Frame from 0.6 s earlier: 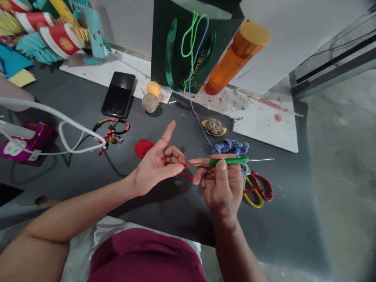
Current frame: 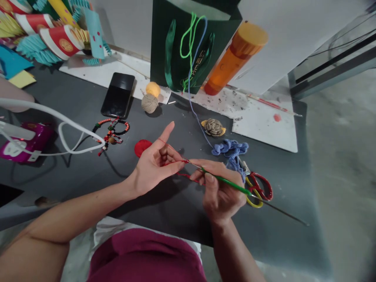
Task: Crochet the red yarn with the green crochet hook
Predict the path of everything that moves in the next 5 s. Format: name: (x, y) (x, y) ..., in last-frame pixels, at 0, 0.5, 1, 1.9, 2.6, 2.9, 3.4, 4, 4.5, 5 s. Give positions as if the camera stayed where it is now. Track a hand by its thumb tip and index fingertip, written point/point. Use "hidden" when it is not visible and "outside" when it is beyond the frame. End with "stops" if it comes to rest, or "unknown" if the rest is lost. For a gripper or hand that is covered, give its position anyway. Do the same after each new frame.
green crochet hook: (225, 181) (204, 188) (233, 172) (214, 163) (229, 169) (234, 170) (230, 170) (219, 187) (211, 197) (210, 180)
red yarn crochet piece: (181, 162) (185, 165) (186, 166) (176, 164) (177, 163) (179, 162) (176, 161) (175, 159) (175, 160) (187, 167)
left hand: (189, 165)/(174, 121) (188, 166)/(176, 126) (188, 168)/(183, 139) (188, 169)/(183, 131) (189, 167)/(183, 133) (187, 166)/(185, 134) (187, 166)/(184, 133) (187, 164)/(183, 134) (187, 163)/(180, 131) (190, 169)/(178, 138)
right hand: (204, 173)/(202, 170) (186, 174)/(186, 169) (217, 168)/(214, 167) (206, 160)/(199, 160) (219, 163)/(212, 164) (223, 164)/(217, 165) (217, 166)/(211, 167) (200, 176)/(195, 171) (188, 179)/(191, 173) (192, 173)/(191, 170)

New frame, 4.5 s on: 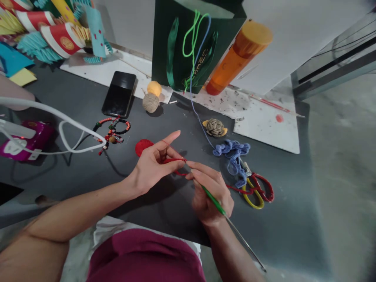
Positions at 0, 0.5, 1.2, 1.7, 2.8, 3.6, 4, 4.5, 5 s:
green crochet hook: (212, 198) (211, 181) (232, 165) (224, 165) (229, 164) (227, 164) (217, 160) stops
red yarn crochet piece: (176, 160) (188, 168) (186, 167) (187, 167) (185, 173) (183, 175) (183, 172) (182, 168) (181, 167)
left hand: (188, 163)/(181, 131) (191, 169)/(179, 138) (190, 169)/(185, 138) (190, 167)/(187, 139) (184, 180)/(198, 150) (183, 183)/(201, 153) (189, 180)/(199, 147) (193, 175)/(193, 138) (191, 173)/(191, 137)
right hand: (189, 180)/(192, 173) (193, 174)/(193, 171) (223, 161)/(215, 164) (213, 160)/(206, 163) (221, 162)/(214, 165) (220, 161)/(212, 166) (215, 158)/(205, 163) (213, 159)/(204, 160) (210, 157)/(202, 159)

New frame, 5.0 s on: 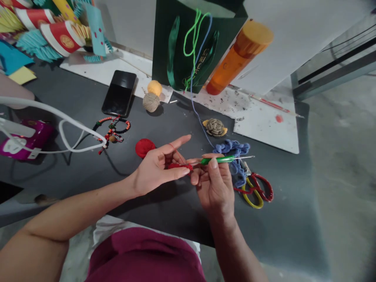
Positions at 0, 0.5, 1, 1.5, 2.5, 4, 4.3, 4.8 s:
green crochet hook: (217, 160) (217, 162) (210, 169) (212, 164) (208, 166) (217, 140) (217, 143) (225, 146)
red yarn crochet piece: (181, 166) (178, 164) (177, 165) (178, 165) (183, 168) (192, 141) (194, 144) (189, 144)
left hand: (191, 173)/(191, 137) (189, 170)/(181, 129) (189, 171)/(181, 130) (189, 171)/(185, 135) (190, 168)/(189, 133) (198, 140)/(191, 118) (198, 146)/(191, 120) (196, 145)/(188, 119)
right hand: (211, 157)/(203, 158) (208, 158)/(201, 160) (187, 167)/(192, 165) (188, 165)/(194, 163) (186, 165)/(190, 162) (203, 135)/(198, 136) (204, 139)/(199, 140) (209, 141)/(207, 142)

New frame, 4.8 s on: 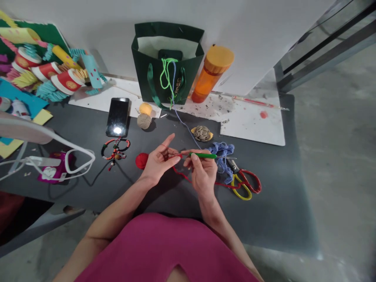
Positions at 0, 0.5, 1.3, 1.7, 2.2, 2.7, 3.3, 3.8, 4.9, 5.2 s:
green crochet hook: (203, 156) (217, 159) (213, 158) (210, 157) (204, 158) (207, 162) (204, 163) (206, 158) (210, 164) (211, 164)
red yarn crochet piece: (177, 156) (178, 156) (177, 157) (178, 158) (181, 159) (180, 163) (181, 165) (181, 160) (176, 158) (176, 158)
left hand: (181, 157)/(176, 134) (181, 157)/(170, 129) (182, 158)/(167, 128) (184, 159)/(168, 128) (183, 160)/(169, 131) (181, 165)/(184, 144) (183, 165)/(180, 139) (184, 164)/(182, 138) (184, 160)/(163, 127) (184, 161)/(159, 127)
right hand: (191, 153)/(190, 153) (206, 156)/(201, 157) (202, 155)/(199, 157) (199, 155)/(196, 157) (192, 157)/(190, 157) (197, 163)/(195, 164) (192, 163)/(192, 162) (195, 156)/(195, 156) (196, 161)/(194, 160) (197, 161)/(195, 160)

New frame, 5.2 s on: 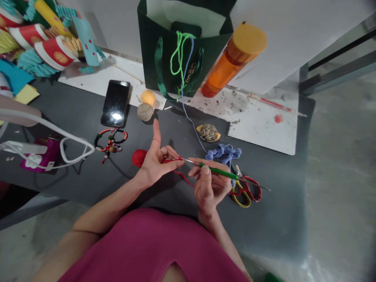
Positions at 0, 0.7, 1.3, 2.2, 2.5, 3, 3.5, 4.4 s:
green crochet hook: (219, 172) (219, 177) (216, 174) (208, 174) (209, 175) (204, 178) (209, 176) (217, 178)
red yarn crochet piece: (177, 159) (179, 156) (178, 157) (182, 160) (183, 162) (184, 164) (181, 158) (181, 159)
left hand: (187, 163)/(161, 121) (187, 160)/(161, 118) (185, 160)/(157, 118) (184, 163)/(159, 127) (186, 164)/(159, 127) (186, 166)/(164, 132) (183, 160)/(158, 127) (182, 157)/(164, 126)
right hand: (202, 166)/(200, 165) (202, 170)/(202, 168) (200, 169)/(199, 167) (194, 168)/(194, 165) (193, 168)/(192, 165) (189, 170)/(188, 167) (193, 169)/(194, 165) (201, 173)/(202, 169)

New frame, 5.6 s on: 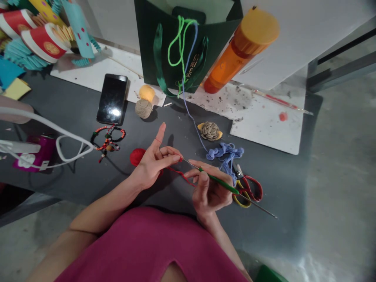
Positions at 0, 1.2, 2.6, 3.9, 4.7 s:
green crochet hook: (218, 180) (221, 183) (224, 185) (218, 182) (220, 179)
left hand: (182, 157)/(163, 124) (183, 160)/(169, 124) (183, 159)/(170, 125) (183, 158)/(174, 126) (182, 159)/(175, 127)

